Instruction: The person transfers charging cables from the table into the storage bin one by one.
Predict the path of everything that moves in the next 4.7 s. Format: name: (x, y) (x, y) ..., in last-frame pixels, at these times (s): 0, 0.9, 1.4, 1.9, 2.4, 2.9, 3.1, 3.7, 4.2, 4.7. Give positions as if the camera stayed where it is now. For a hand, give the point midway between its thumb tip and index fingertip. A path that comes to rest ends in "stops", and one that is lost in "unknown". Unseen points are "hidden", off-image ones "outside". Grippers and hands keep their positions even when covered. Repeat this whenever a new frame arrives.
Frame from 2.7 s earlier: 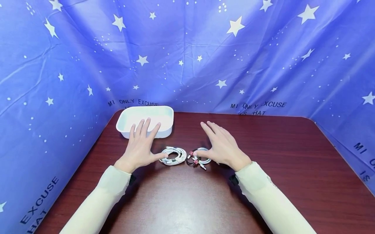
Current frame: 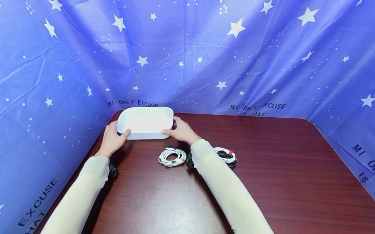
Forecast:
white plastic storage bin: (145, 122) (145, 122) (145, 122) (145, 122) (145, 122) (146, 123) (147, 123) (149, 123) (151, 124) (153, 124)
left hand: (127, 125) (125, 126) (125, 126) (126, 126) (126, 126) (127, 126) (129, 127) (131, 128) (133, 128) (134, 129)

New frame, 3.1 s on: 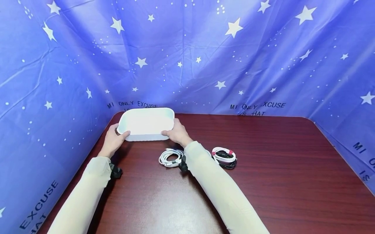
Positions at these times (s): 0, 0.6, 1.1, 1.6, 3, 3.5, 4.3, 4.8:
white plastic storage bin: (146, 124) (149, 124) (150, 125) (152, 125) (156, 126) (157, 126) (160, 126) (162, 126)
left hand: (129, 128) (131, 129) (133, 129) (134, 130) (138, 130) (139, 131) (142, 131) (144, 131)
right hand: (171, 126) (174, 127) (176, 128) (178, 128) (181, 128) (183, 129) (186, 129) (188, 129)

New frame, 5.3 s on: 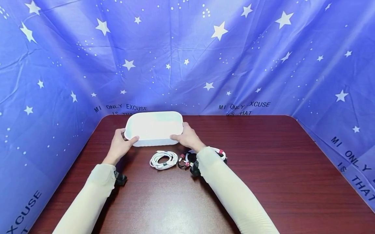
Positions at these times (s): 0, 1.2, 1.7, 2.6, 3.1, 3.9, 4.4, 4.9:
white plastic storage bin: (154, 128) (158, 129) (159, 128) (163, 129) (165, 129) (167, 129) stops
left hand: (136, 134) (140, 134) (141, 134) (145, 134) (147, 135) (150, 135) stops
right hand: (180, 131) (184, 131) (186, 131) (189, 131) (191, 131) (194, 131) (196, 131) (198, 131)

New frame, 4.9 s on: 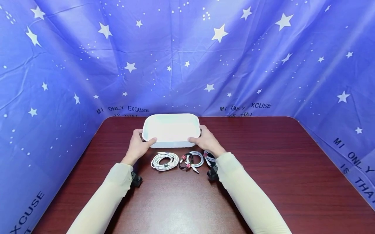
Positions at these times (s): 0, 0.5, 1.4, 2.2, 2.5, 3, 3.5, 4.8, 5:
white plastic storage bin: (171, 130) (173, 130) (176, 130) (178, 131) (179, 131) (180, 131) (181, 131) (185, 131) (186, 131)
left hand: (154, 136) (156, 136) (159, 136) (161, 136) (161, 136) (163, 136) (164, 136) (168, 137) (168, 137)
right hand: (198, 132) (200, 132) (203, 133) (205, 133) (206, 133) (207, 134) (208, 134) (212, 134) (213, 135)

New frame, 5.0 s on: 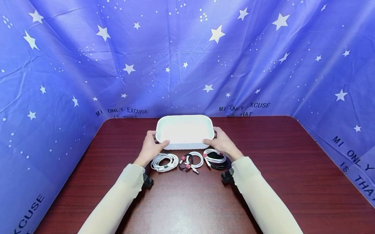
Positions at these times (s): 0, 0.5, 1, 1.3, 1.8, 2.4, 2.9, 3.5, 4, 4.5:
right hand: (212, 135) (213, 134) (213, 135) (213, 135) (212, 134) (213, 134) (212, 134) (213, 134) (219, 132) (224, 137)

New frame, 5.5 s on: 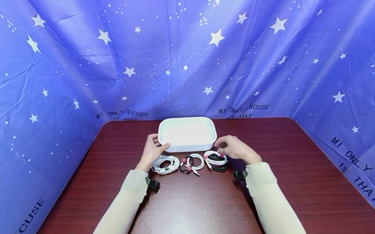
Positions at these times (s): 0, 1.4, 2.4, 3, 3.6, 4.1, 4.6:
right hand: (222, 150) (221, 155) (220, 153) (220, 153) (218, 152) (216, 151) (214, 151)

